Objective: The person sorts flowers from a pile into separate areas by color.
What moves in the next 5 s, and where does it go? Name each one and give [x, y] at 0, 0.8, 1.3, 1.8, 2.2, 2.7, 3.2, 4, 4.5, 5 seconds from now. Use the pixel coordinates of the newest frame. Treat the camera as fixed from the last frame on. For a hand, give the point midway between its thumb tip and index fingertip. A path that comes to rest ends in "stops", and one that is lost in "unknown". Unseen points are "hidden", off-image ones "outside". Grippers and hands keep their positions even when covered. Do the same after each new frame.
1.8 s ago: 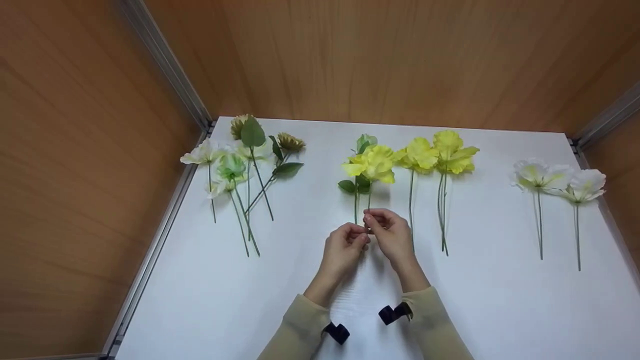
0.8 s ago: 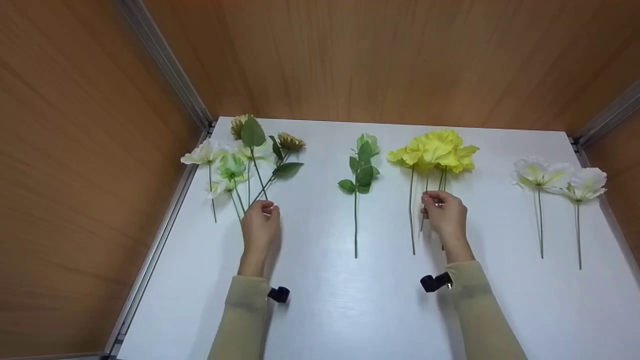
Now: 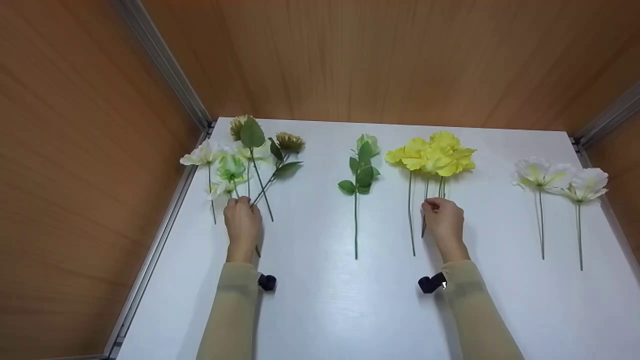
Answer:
short brown sunflower with leaves: [278, 166] [275, 160] [321, 159] [371, 171] [373, 175] [338, 172] [320, 173] [312, 180] stops
long brown sunflower with leaves: [251, 150] [251, 150] [251, 150] [251, 150] [251, 150] [251, 150] [251, 150] [251, 150] [251, 151] [275, 141]
left hand: [247, 204] [255, 206] [312, 217] [353, 237] [363, 241] [294, 217] [250, 210] [256, 206] [262, 210] [286, 206]
right hand: [421, 203] [421, 201] [374, 207] [364, 214] [361, 217] [333, 207] [315, 207] [312, 208] [328, 212] [359, 215]

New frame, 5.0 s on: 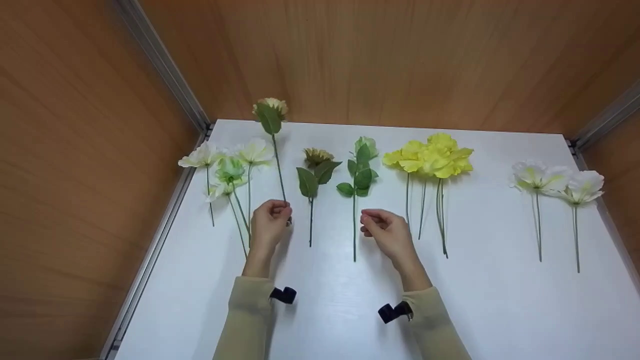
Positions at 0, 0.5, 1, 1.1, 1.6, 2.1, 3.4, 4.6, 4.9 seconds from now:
long brown sunflower with leaves: [274, 143] [360, 164] [381, 170] [381, 169] [376, 168] [322, 166] [315, 180] [329, 179] [320, 179]
left hand: [285, 208] [341, 242] [366, 256] [368, 256] [344, 241] [262, 218] [251, 217] [242, 226] [239, 226]
right hand: [357, 217] [364, 220] [368, 225] [369, 227] [357, 224] [314, 216] [305, 225] [304, 228] [303, 232]

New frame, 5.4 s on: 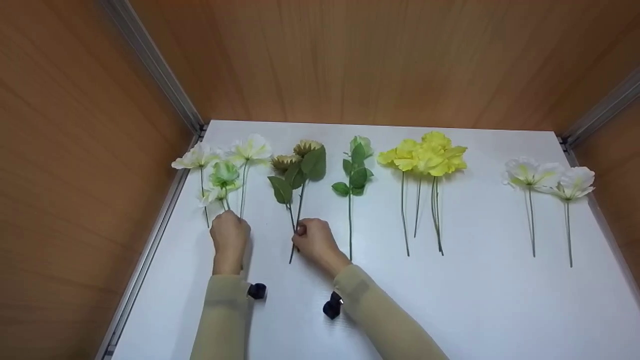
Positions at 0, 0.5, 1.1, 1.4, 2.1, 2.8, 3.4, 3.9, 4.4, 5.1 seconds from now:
white flower: [247, 161] [250, 138] [343, 148] [368, 155] [418, 141] [509, 152] [509, 168] [500, 172] stops
pale green rose: [226, 188] [226, 188] [226, 188] [226, 188] [226, 188] [226, 188] [226, 188] [226, 188] [224, 190] [273, 168]
left hand: [233, 225] [251, 206] [332, 232] [352, 241] [328, 234] [247, 222] [233, 224] [224, 226] [229, 246] [281, 221]
right hand: [292, 238] [306, 222] [347, 219] [350, 221] [397, 210] [501, 212] [509, 221] [506, 225] [502, 219] [409, 216]

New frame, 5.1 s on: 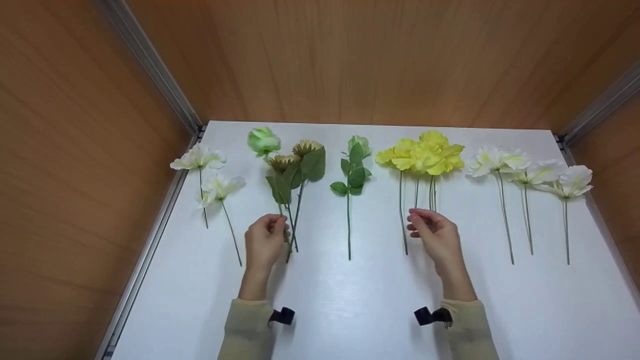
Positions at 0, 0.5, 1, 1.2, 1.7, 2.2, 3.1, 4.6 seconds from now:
pale green rose: [271, 168] [357, 173] [371, 178] [373, 176] [363, 164] [347, 170] [343, 177] [343, 177]
white flower: [220, 199] [220, 199] [220, 199] [220, 199] [220, 199] [220, 199] [220, 199] [324, 159]
left hand: [280, 220] [354, 233] [362, 239] [359, 240] [298, 229] [270, 230] [225, 224] [322, 220]
right hand: [407, 214] [362, 217] [360, 227] [362, 223] [356, 206] [345, 212] [353, 215] [354, 215]

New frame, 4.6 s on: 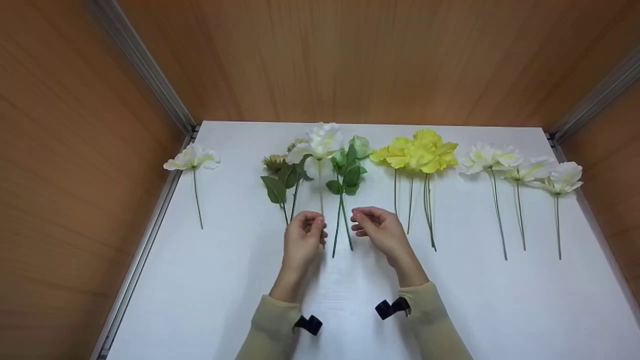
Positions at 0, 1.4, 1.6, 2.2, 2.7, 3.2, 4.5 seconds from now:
white flower: [319, 158] [429, 150] [469, 151] [535, 171] [529, 180] stops
white flower: [193, 169] [193, 169] [193, 169] [193, 169] [192, 169] [193, 172] [339, 174]
left hand: [317, 219] [320, 228] [293, 222] [197, 210] [189, 210] [200, 209] [341, 234]
right hand: [349, 214] [411, 200] [452, 198] [525, 214] [526, 221] [524, 224] [354, 222]

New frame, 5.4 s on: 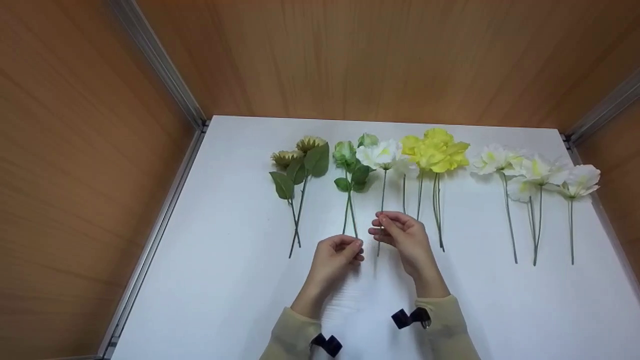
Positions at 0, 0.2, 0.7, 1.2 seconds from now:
white flower: [385, 169] [409, 165] [493, 168] [508, 178]
left hand: [357, 244] [340, 238] [293, 227] [287, 230]
right hand: [375, 217] [402, 213] [483, 213] [505, 221]

